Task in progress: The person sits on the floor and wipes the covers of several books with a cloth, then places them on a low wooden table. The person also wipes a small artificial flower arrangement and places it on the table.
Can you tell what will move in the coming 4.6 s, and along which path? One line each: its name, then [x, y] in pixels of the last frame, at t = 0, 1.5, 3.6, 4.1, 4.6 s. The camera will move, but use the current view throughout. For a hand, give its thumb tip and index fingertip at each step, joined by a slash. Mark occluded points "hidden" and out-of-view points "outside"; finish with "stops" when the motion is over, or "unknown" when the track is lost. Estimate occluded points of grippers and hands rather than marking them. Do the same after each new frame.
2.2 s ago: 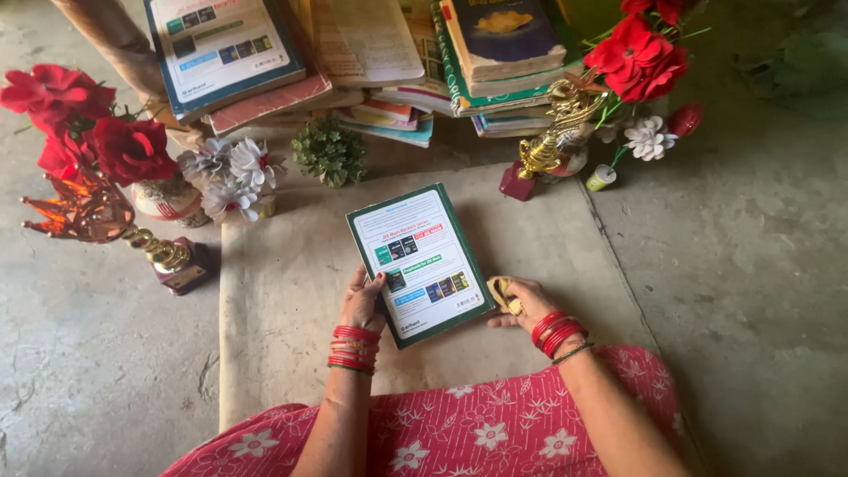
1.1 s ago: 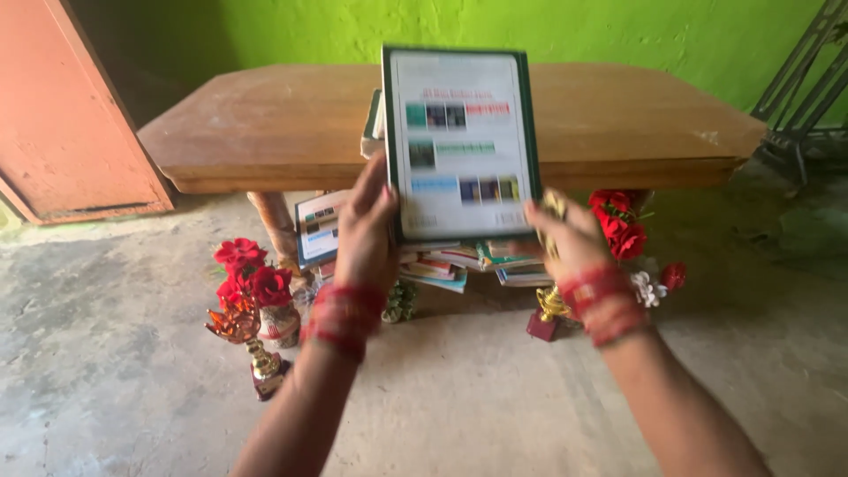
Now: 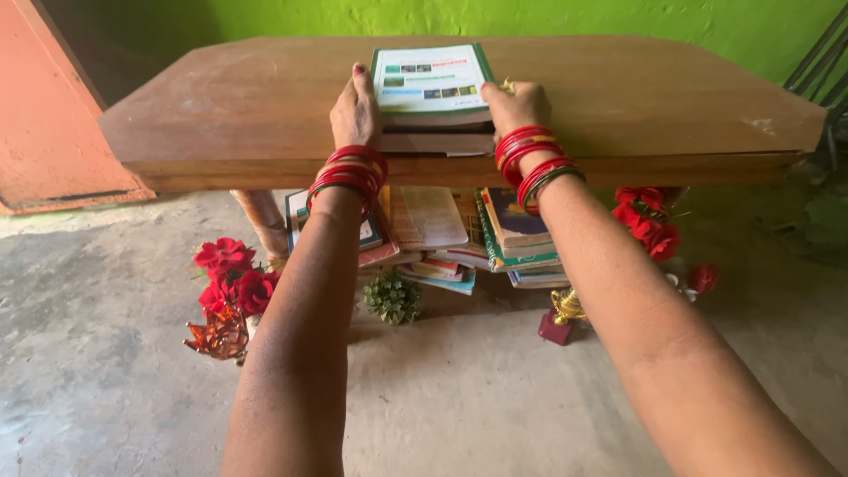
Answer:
blue JEE Main Physics book: [331, 223] [331, 223] hidden [390, 298] [475, 388]
yellow wiping cloth: [506, 90] [494, 352] hidden [504, 334] [560, 450]
left hand: [357, 65]/[361, 71] [437, 351]/[427, 330] [328, 265]/[316, 275] [380, 313]/[378, 303] [455, 428]/[441, 401]
right hand: [488, 87]/[490, 106] [497, 344]/[492, 337] [408, 235]/[405, 237] [493, 319]/[494, 306] [546, 438]/[551, 425]

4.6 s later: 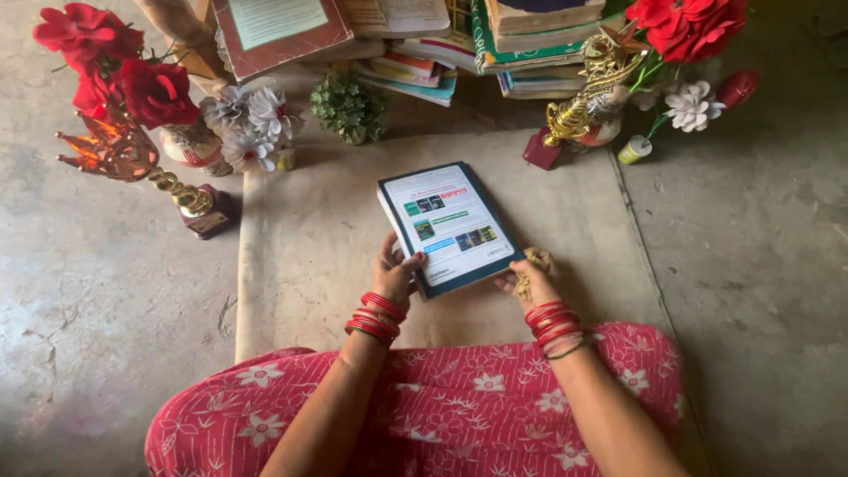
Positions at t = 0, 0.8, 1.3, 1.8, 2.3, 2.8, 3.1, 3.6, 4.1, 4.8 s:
blue JEE Main Physics book: [449, 228] [438, 229] [434, 226] [428, 229] [416, 220] [415, 216] [418, 215] [424, 218] stops
yellow wiping cloth: [527, 274] [477, 238] [468, 244] [430, 240] hidden hidden hidden hidden hidden hidden
left hand: [422, 258]/[407, 230] [404, 254]/[389, 229] [400, 246]/[380, 222] [399, 238]/[379, 211] [387, 228]/[374, 209] [399, 230]/[377, 204] [395, 234]/[385, 205] stops
right hand: [515, 264]/[521, 252] [480, 232]/[475, 225] [474, 233]/[480, 224] [427, 267]/[418, 239] [431, 286]/[410, 277] [412, 215]/[383, 200] [403, 199]/[380, 179] [454, 184]/[442, 160] [473, 243]/[462, 215] [432, 200]/[412, 182]

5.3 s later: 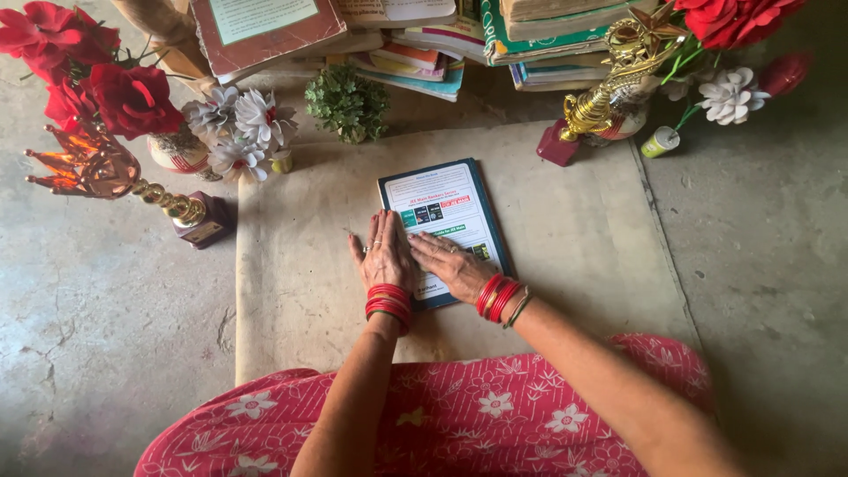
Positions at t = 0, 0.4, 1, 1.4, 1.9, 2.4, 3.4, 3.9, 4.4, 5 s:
yellow wiping cloth: hidden hidden hidden [500, 283] [438, 307] hidden hidden [443, 161] [491, 209] [505, 296]
left hand: [396, 239]/[388, 209] [397, 242]/[393, 206] [409, 239]/[394, 205] [416, 246]/[394, 207] [409, 246]/[392, 207] [358, 229]/[364, 206] [411, 249]/[390, 215] [412, 248]/[391, 215] [413, 247]/[393, 216] [403, 245]/[385, 207]
right hand: [443, 260]/[412, 245] [492, 273]/[469, 249] [442, 314]/[420, 307] [525, 291]/[502, 293] [441, 312]/[428, 312] [405, 267]/[396, 266] [405, 170]/[388, 172] [448, 158]/[442, 163] [498, 181]/[488, 180] [506, 275]/[496, 270]

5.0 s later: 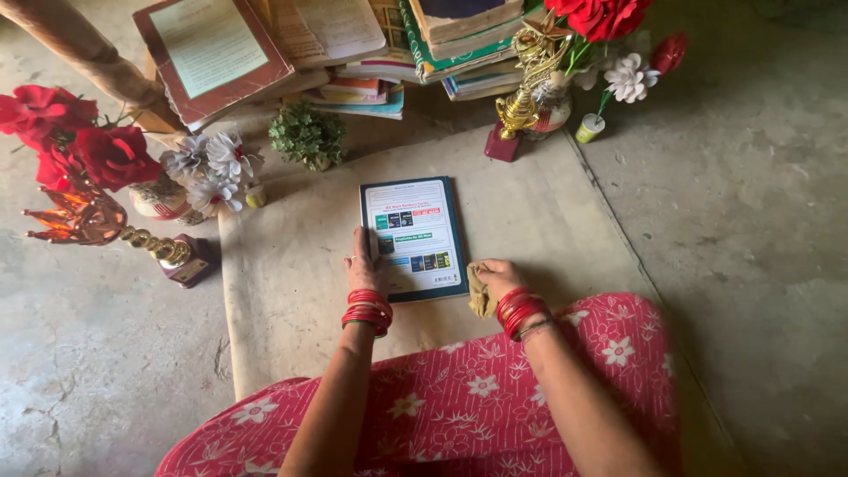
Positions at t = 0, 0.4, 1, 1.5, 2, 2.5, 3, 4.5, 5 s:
blue JEE Main Physics book: [413, 238] [419, 240] [431, 234] [423, 255] [419, 253] [422, 255] [428, 250] stops
yellow wiping cloth: [480, 289] [480, 291] [424, 271] [400, 264] [368, 211] [406, 287] [393, 227] hidden [474, 262]
left hand: [381, 257]/[359, 225] [392, 276]/[359, 238] [347, 243]/[371, 226] [335, 246]/[357, 230] [319, 253]/[350, 231] [334, 252]/[355, 231] [393, 255]/[374, 226] [394, 245]/[374, 222] [397, 254]/[378, 222]
right hand: [477, 270]/[467, 267] [465, 268]/[466, 269] [431, 276]/[426, 265] [409, 288]/[392, 250] [397, 219]/[364, 201] [425, 288]/[398, 295] [407, 221]/[385, 212] [437, 296]/[422, 296] [480, 277]/[465, 257]

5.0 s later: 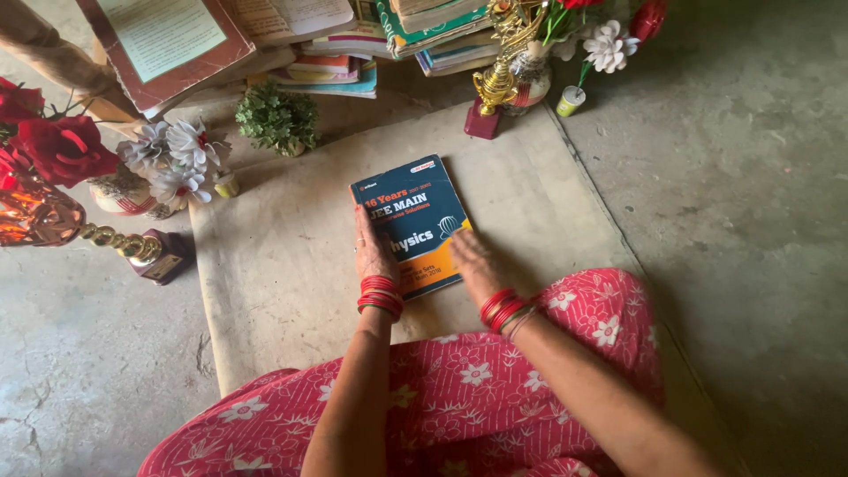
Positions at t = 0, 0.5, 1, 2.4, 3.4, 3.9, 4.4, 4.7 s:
blue JEE Main Physics book: [413, 227] [407, 223] [416, 234] [416, 235] [409, 215] [365, 43] outside outside
yellow wiping cloth: [457, 241] [467, 242] [486, 275] [492, 280] [498, 269] [513, 184] [480, 5] outside
left hand: [379, 237]/[357, 205] [370, 244]/[352, 207] [360, 254]/[358, 235] [384, 266]/[377, 241] [373, 265]/[359, 222] [306, 168]/[253, 62] outside outside
right hand: [465, 255]/[448, 236] [474, 251]/[461, 229] [452, 235]/[454, 236] [463, 242]/[455, 228] [469, 233]/[454, 207] [488, 109]/[472, 62] outside outside

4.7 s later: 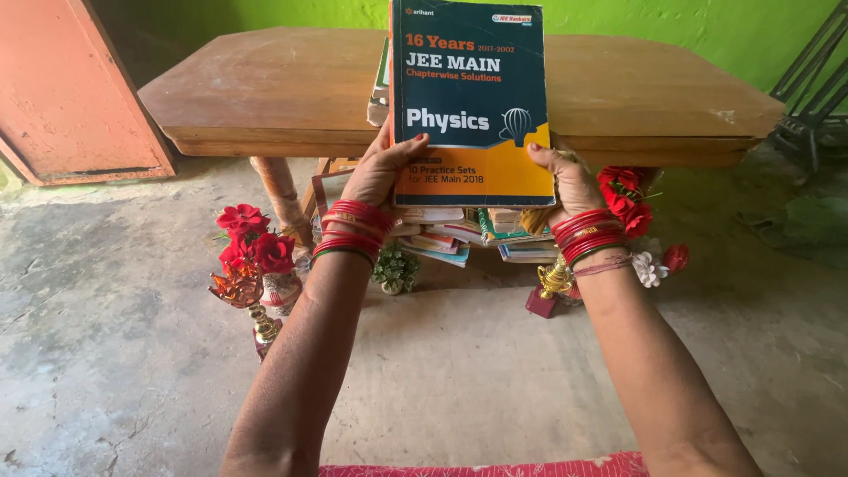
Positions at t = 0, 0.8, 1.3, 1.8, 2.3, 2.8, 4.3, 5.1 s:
blue JEE Main Physics book: [472, 103] [463, 84] [455, 77] [447, 64] [443, 74] [436, 83] hidden hidden
maroon book with pale panel: [331, 193] [331, 193] [331, 193] [331, 193] [331, 193] [331, 193] [347, 246] [462, 315]
yellow wiping cloth: [535, 216] [529, 183] [518, 137] [507, 103] [504, 112] [501, 120] [400, 246] [532, 396]
left hand: [423, 139]/[409, 100] [421, 100]/[417, 88] [414, 79]/[412, 77] [408, 93]/[380, 67] [397, 79]/[388, 73] [391, 95]/[380, 64] [359, 234]/[368, 237] [443, 357]/[432, 325]
right hand: [535, 148]/[528, 134] [525, 115]/[517, 102] [512, 65]/[514, 80] [486, 102]/[496, 84] [484, 90]/[490, 74] [478, 117]/[486, 70] [400, 228]/[394, 238] [519, 367]/[527, 367]

